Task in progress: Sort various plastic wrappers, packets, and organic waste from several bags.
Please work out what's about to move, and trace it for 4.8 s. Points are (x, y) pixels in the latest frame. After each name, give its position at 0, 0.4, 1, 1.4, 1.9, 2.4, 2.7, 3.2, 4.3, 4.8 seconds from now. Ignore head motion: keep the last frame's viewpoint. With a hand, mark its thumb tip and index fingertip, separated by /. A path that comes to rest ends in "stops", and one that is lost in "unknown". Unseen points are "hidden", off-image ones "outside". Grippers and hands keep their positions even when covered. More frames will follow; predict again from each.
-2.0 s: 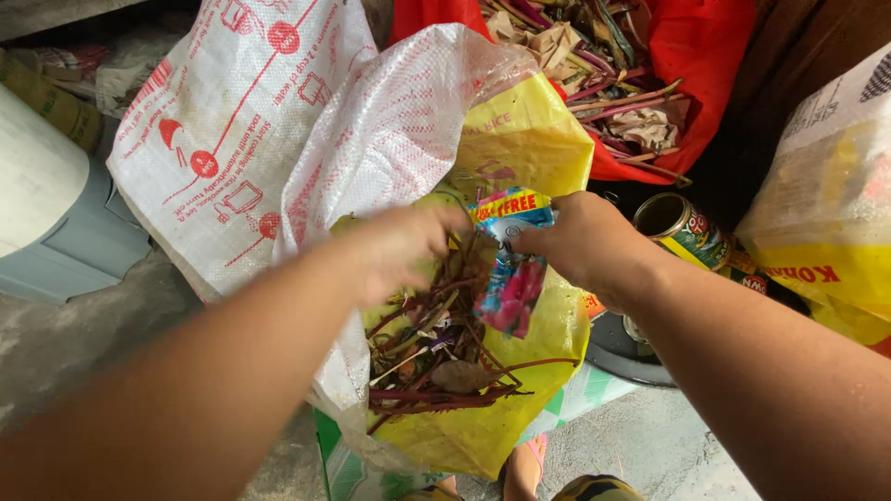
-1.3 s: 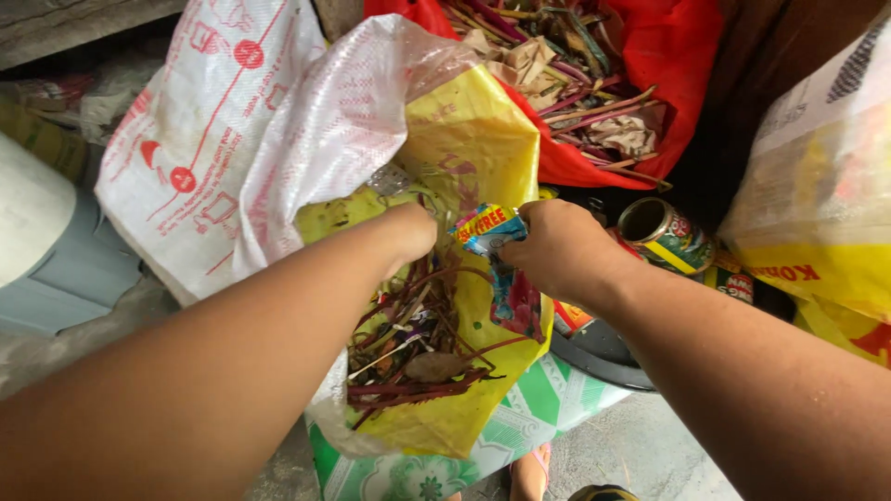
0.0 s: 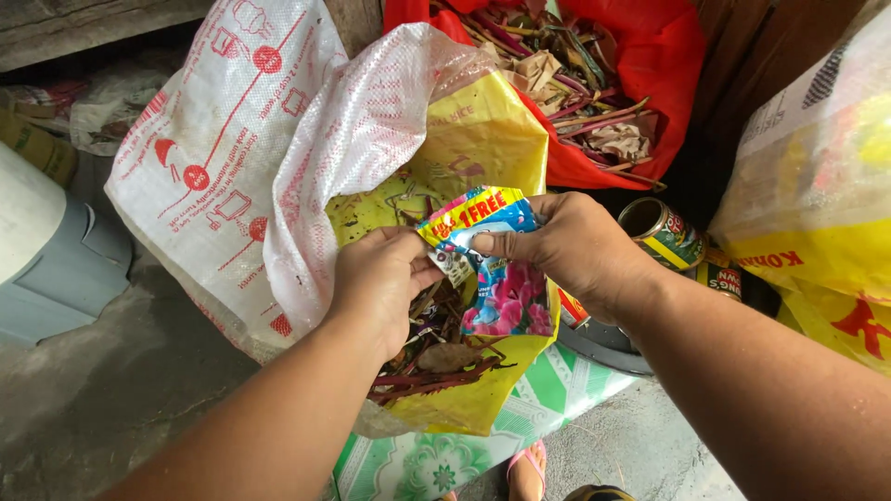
blue and pink plastic sachet: (497, 264) (497, 300) (501, 269) outside outside outside hidden hidden hidden hidden
white and yellow woven sack with red instructions: (341, 188) (341, 188) (341, 188) (341, 188) (341, 188) (341, 188) (341, 188) (366, 184) (388, 221) (378, 218)
yellow and clear Kohaku rice sack: (814, 195) (814, 195) (814, 195) (862, 292) (842, 271) (804, 209) (780, 171) stops
left hand: (427, 229)/(426, 231) (430, 225)/(447, 228) (499, 241)/(502, 243) outside (855, 166)/(868, 140) unknown
right hand: (476, 241)/(477, 241) (481, 266)/(481, 248) (510, 222)/(501, 234) outside outside outside (784, 168)/(727, 153) (505, 192)/(469, 184) (454, 202)/(449, 161) (485, 208)/(481, 202)

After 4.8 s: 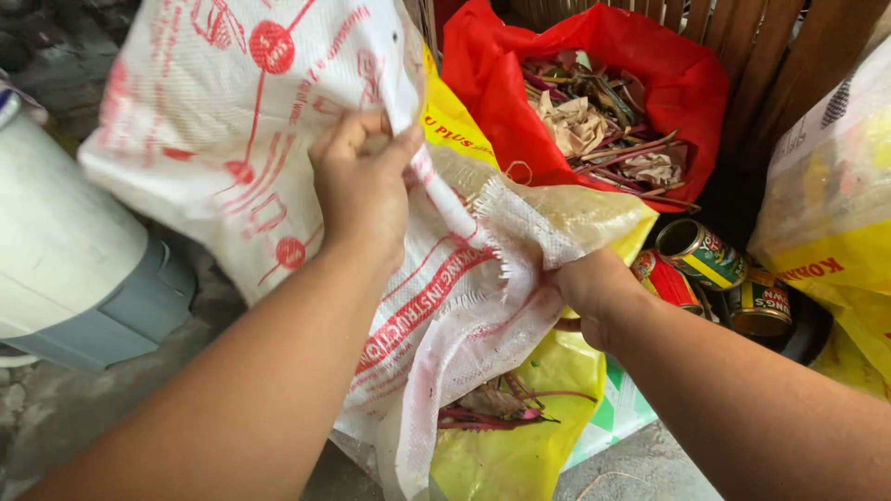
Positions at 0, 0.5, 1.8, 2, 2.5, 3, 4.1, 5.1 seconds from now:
white and yellow woven sack with red instructions: (425, 264) (417, 263) (418, 283) (407, 265) (398, 253) (400, 246) (411, 253) (404, 255)
left hand: (411, 124)/(401, 128) (402, 129)/(396, 133) (397, 192)/(436, 137) (377, 190)/(402, 145) (365, 202)/(390, 169) (366, 197)/(376, 182) (363, 188)/(384, 152) (372, 225)/(394, 176)
right hand: (531, 257)/(525, 250) (543, 279)/(537, 258) (495, 316)/(482, 281) (484, 323)/(469, 289) (471, 288)/(456, 268) (466, 243)/(457, 224) (464, 268)/(429, 237) (467, 351)/(447, 343)

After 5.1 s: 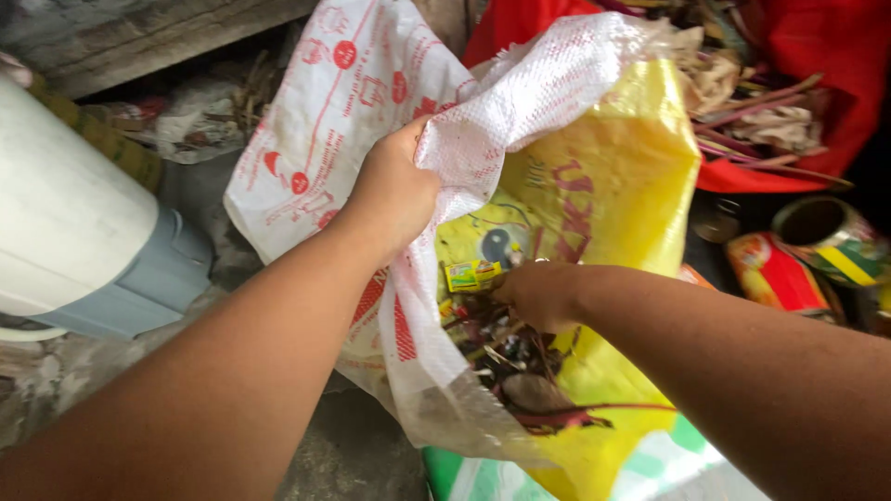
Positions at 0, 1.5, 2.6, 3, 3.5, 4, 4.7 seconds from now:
white and yellow woven sack with red instructions: (466, 209) (475, 205) (458, 176) stops
yellow Magic Sarap packet: (469, 276) (484, 300) (573, 236) (560, 255) (552, 267) (540, 277) (558, 328)
left hand: (432, 175)/(456, 122) (444, 195)/(489, 145) (574, 311)/(585, 308) (460, 270)/(450, 249) (468, 277)/(443, 243) (526, 263)/(518, 259) (492, 250)/(477, 234)
right hand: (522, 315)/(499, 306) (478, 291)/(481, 256) (572, 248)/(578, 232) (563, 263)/(574, 246) (557, 273)/(559, 260) (557, 255)/(554, 253) (558, 318)/(543, 292)

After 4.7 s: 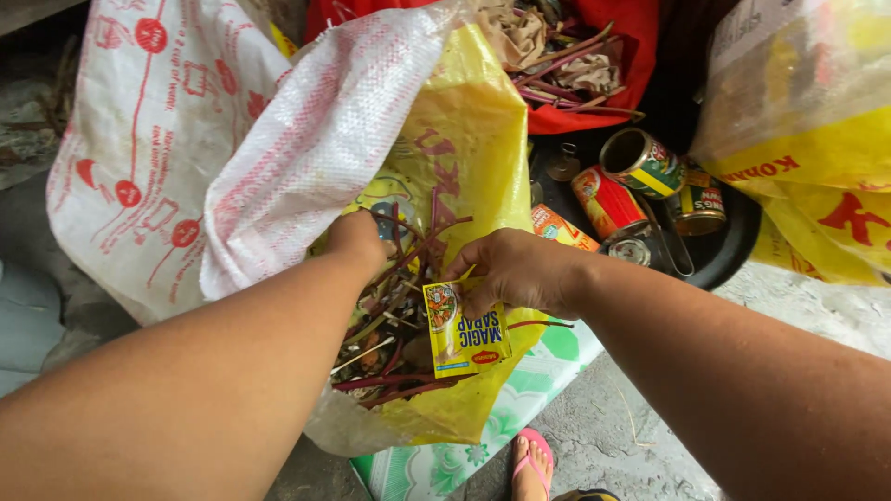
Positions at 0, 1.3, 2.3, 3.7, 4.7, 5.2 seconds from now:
yellow Magic Sarap packet: (466, 328) (463, 316) (437, 265) (447, 296) (455, 283) (458, 292)
left hand: (391, 249)/(371, 235) (385, 249)/(379, 253) (447, 249)/(449, 256) (404, 252)/(407, 256) (379, 253)/(379, 249) (410, 253)/(390, 249)
right hand: (464, 319)/(444, 293) (469, 311)/(457, 291) (448, 264)/(439, 255) (458, 289)/(460, 281) (466, 285)/(458, 262) (469, 291)/(458, 269)

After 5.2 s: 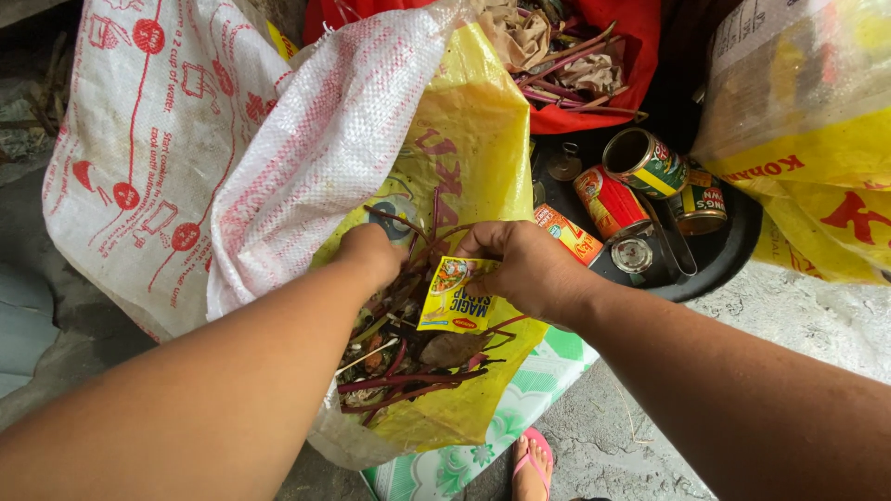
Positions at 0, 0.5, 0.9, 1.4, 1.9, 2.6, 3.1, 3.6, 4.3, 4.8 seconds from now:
yellow Magic Sarap packet: (457, 295) (448, 280) (497, 234) (514, 254) (576, 180) hidden hidden hidden hidden hidden
bunch of purple vegetable stems: (406, 348) (406, 348) (406, 348) (406, 348) (406, 348) (406, 348) (406, 348) (357, 358) (383, 318) (319, 305)
yellow and clear Kohaku rice sack: (800, 132) (800, 132) (800, 132) (800, 132) (800, 132) outside (766, 137) stops
left hand: (406, 254)/(385, 250) (455, 243)/(462, 254) (448, 338)/(445, 328) (472, 373)/(453, 350) (532, 238)/(525, 243) (866, 147)/outside (453, 211)/(461, 211) (340, 422)/(327, 271) (369, 358)/(348, 301) (354, 271)/(347, 268)
right hand: (468, 294)/(457, 272) (458, 269)/(455, 249) (507, 230)/(506, 217) (529, 254)/(517, 228) (602, 187)/(599, 162) outside (807, 58)/(791, 19) (428, 376)/(354, 288) (447, 349)/(382, 247) (390, 262)/(376, 193)

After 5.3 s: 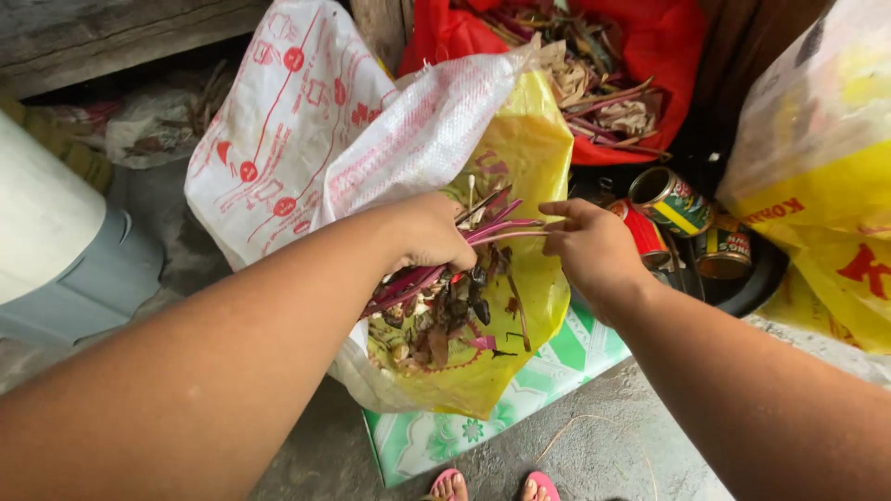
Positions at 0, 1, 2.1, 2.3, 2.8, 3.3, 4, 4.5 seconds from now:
bunch of purple vegetable stems: (443, 262) (599, 75) (619, 73) stops
clump of leaf and peel scraps: (439, 327) (439, 327) (439, 327) (439, 327) (462, 304) (454, 303) (462, 287) (474, 287)
left hand: (463, 264)/(461, 244) (586, 29)/(571, 45) (586, 126)/(601, 116) (515, 194)/(535, 193) (454, 311)/(432, 309) (437, 328)/(417, 316) (453, 249)/(412, 259) (493, 265)/(444, 241)
right hand: (548, 238)/(544, 206) (657, 146)/(698, 71) (635, 155)/(626, 125) (588, 183)/(575, 156) (536, 244)/(513, 221) stops

